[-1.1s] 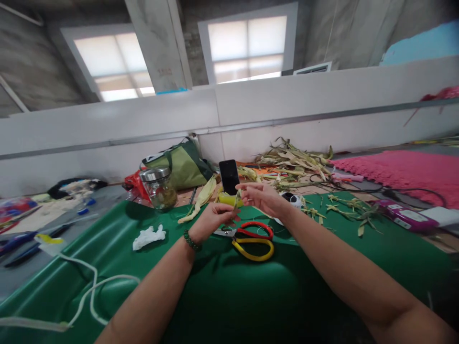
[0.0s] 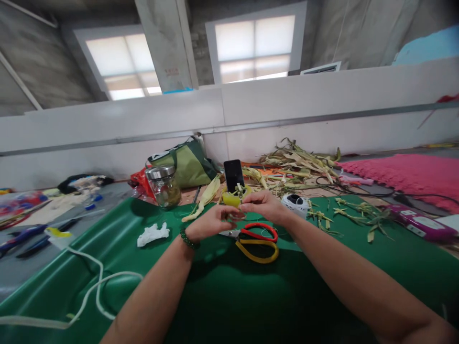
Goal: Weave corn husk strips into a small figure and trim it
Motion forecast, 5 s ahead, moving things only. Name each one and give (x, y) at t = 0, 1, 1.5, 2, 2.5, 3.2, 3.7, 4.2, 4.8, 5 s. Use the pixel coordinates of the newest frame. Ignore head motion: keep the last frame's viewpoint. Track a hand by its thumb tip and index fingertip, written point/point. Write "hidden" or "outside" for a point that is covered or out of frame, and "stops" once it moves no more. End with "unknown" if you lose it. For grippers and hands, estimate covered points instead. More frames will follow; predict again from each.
small woven corn husk figure: (240, 195) (235, 210) (235, 213) (227, 210) (230, 209) (230, 200) (351, 197) hidden hidden hidden
left hand: (242, 228)/(245, 218) (236, 212)/(239, 206) (236, 215)/(235, 215) (227, 208)/(226, 206) (228, 206)/(227, 205) (223, 199)/(225, 195) (221, 196)/(218, 193) (256, 239)/(265, 231) (275, 253)/(281, 237) (304, 304)/(328, 283)
right hand: (237, 209)/(241, 213) (237, 216)/(242, 222) (236, 218)/(240, 224) (237, 219)/(236, 220) (239, 221)/(239, 221) (240, 204)/(241, 210) (349, 192)/(352, 197) outside (214, 153)/(210, 154) unknown

